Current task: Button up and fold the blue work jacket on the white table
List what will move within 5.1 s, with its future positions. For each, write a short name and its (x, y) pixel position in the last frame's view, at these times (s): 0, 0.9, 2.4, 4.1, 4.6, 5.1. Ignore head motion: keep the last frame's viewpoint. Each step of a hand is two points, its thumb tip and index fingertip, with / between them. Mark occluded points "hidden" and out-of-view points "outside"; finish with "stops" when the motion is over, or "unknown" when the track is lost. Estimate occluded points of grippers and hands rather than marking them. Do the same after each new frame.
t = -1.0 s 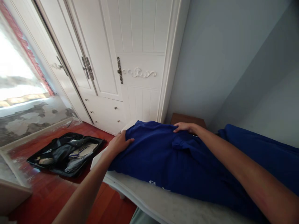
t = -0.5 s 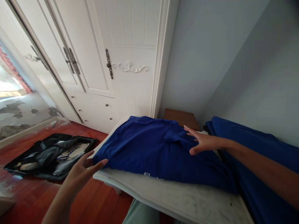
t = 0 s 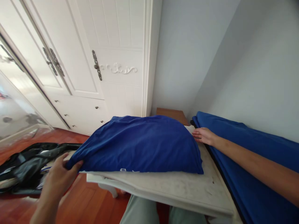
blue work jacket: (143, 145) (151, 154) (152, 151) (153, 151) (154, 152) (154, 154)
left hand: (82, 158)/(72, 152) (113, 141)/(107, 149) (130, 132)/(130, 125) (130, 130)/(129, 125) (102, 152)/(93, 147) unknown
right hand: (192, 130)/(190, 129) (173, 135)/(175, 129) (151, 169)/(155, 172) (217, 184)/(211, 186) (160, 196)/(151, 171) (163, 189)/(160, 163)

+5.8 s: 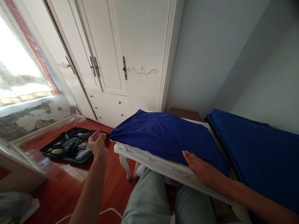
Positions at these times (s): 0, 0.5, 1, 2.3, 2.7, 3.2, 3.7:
blue work jacket: (166, 137) (165, 136) (164, 135) (162, 137) (159, 137) stops
left hand: (106, 134)/(100, 133) (111, 130)/(111, 135) (114, 132)/(113, 136) (113, 138)/(108, 138) (124, 131)/(124, 129) (118, 134)/(113, 131) (117, 135)/(115, 130)
right hand: (198, 166)/(181, 155) (193, 168)/(185, 155) (195, 172)/(188, 157) (192, 129)/(196, 126) (160, 125)/(161, 116) (159, 123)/(160, 118) (179, 122)/(182, 118)

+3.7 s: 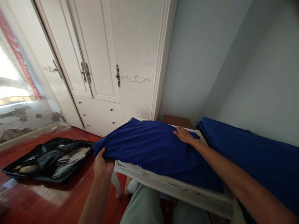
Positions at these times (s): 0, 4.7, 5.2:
blue work jacket: (154, 148) (284, 195) (276, 175)
left hand: (108, 148)/(105, 142) (236, 142)/(215, 132) (275, 183)/(267, 160)

